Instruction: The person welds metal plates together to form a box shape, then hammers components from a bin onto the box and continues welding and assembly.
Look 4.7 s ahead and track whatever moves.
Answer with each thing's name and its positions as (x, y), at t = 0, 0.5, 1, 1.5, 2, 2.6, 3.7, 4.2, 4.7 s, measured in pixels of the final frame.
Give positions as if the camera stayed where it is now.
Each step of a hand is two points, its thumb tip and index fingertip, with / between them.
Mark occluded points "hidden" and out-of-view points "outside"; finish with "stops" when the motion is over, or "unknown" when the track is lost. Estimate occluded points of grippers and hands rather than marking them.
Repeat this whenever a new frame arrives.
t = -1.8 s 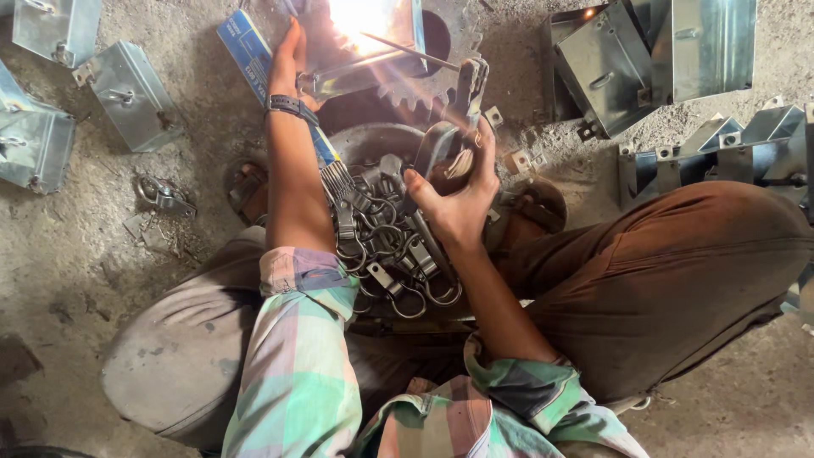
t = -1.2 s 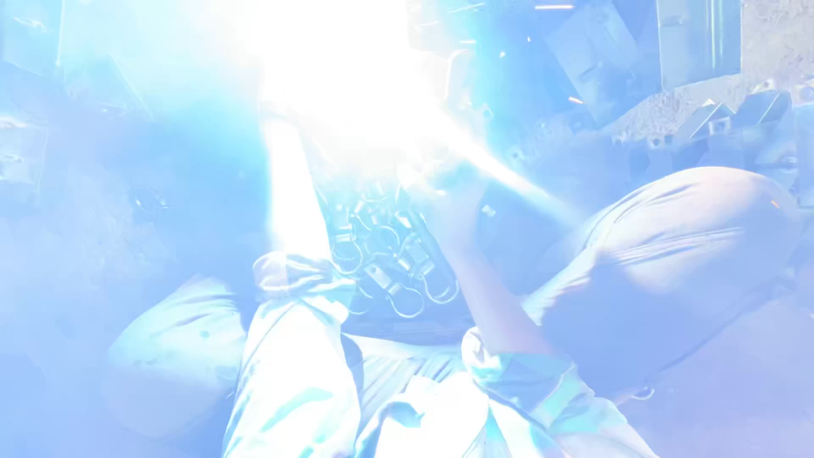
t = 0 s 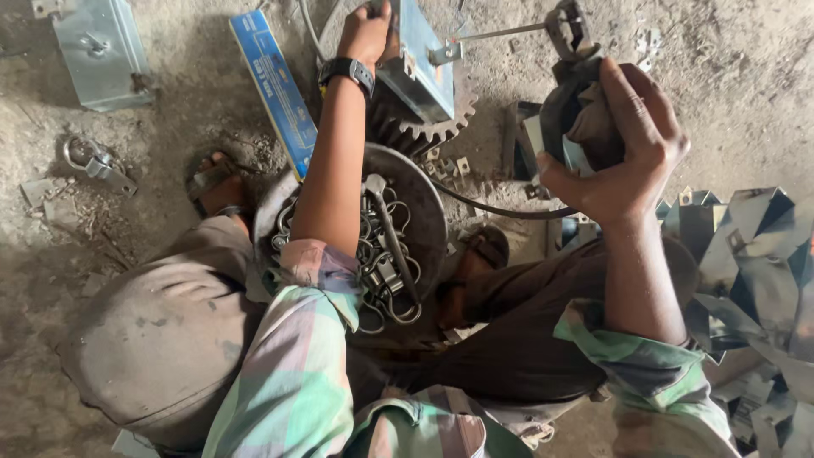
welding electrode holder with rod: (575, 79) (539, 95) (532, 94) (526, 95) (551, 85) (534, 89) (531, 97) (521, 97) (637, 92)
galvanized metal box: (417, 61) (428, 62) (434, 64) (433, 68) (430, 67) (430, 65) hidden hidden (428, 67)
right hand: (552, 145)/(606, 64) (525, 154)/(559, 80) (524, 150)/(547, 84) (522, 156)/(549, 80) (532, 143)/(575, 75) (519, 149)/(540, 90) (516, 154)/(552, 81) (515, 149)/(523, 99) (588, 132)/(685, 68)

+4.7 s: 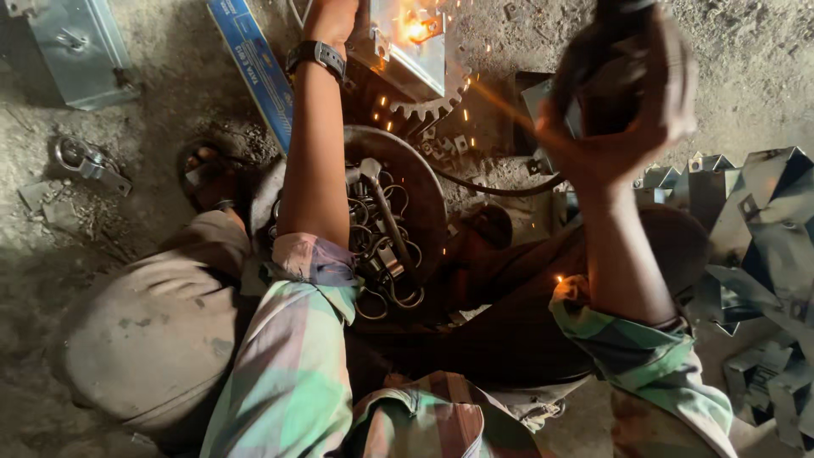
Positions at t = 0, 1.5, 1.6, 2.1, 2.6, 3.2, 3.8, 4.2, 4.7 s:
welding electrode holder with rod: (610, 51) (716, 66) (745, 73) (766, 110) outside outside (568, 22) (464, 130) (444, 151)
galvanized metal box: (615, 109) (615, 109) (615, 109) (615, 109) (622, 125) (613, 20) (365, 8) (379, 12) (383, 17)
left hand: outside (261, 76)/(252, 77) (329, 97)/(322, 96) (582, 121)/(581, 118) (577, 119)/(583, 114) (555, 85)/(562, 86) (361, 73)/(365, 74) (364, 77)/(364, 63) (363, 79)/(362, 76)
right hand: (562, 100)/(660, 19) (692, 73)/(699, 63) (741, 59)/(739, 52) (756, 82)/(735, 83) (786, 24)/outside outside outside/(592, 14) (493, 118)/(480, 116) (476, 141)/(458, 138)

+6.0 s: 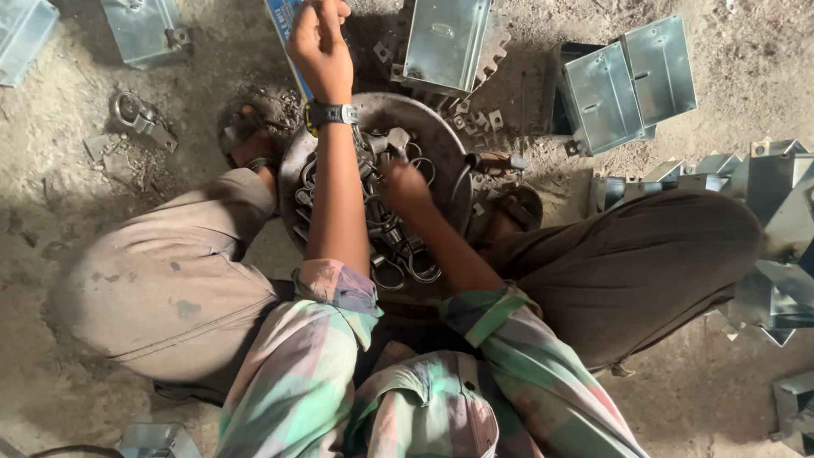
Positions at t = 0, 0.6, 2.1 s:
metal ring latch: hidden (377, 160) (487, 1)
left hand: (328, 3)/(342, 12) outside unknown
right hand: (380, 175)/(387, 169) (367, 193)/(371, 184) (500, 10)/outside

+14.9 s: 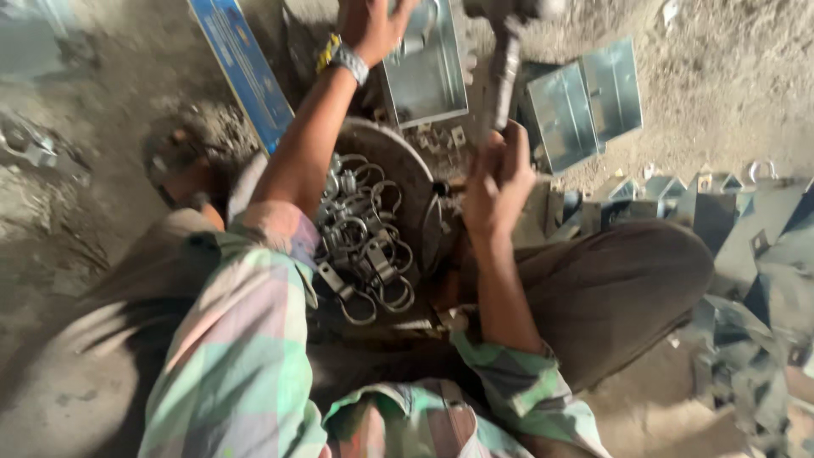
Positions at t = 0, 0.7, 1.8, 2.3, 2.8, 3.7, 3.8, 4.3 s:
galvanized metal box: (422, 64) (411, 55) hidden hidden outside (374, 50) (365, 47) (377, 45)
metal-handled hammer: (505, 76) (572, 92) (518, 88) (450, 98) (470, 118) hidden hidden hidden
metal ring latch: (417, 36) hidden hidden hidden hidden (377, 37) (366, 36) (379, 32)
left hand: (415, 1)/(404, 1) (412, 101)/(419, 44) unknown
right hand: (492, 139)/(487, 133) (567, 122)/(542, 115) (502, 137)/(492, 141) (443, 138)/(440, 140) (448, 150)/(443, 158) (326, 249)/(338, 246) (328, 250)/(344, 243) (345, 247)/(359, 239)

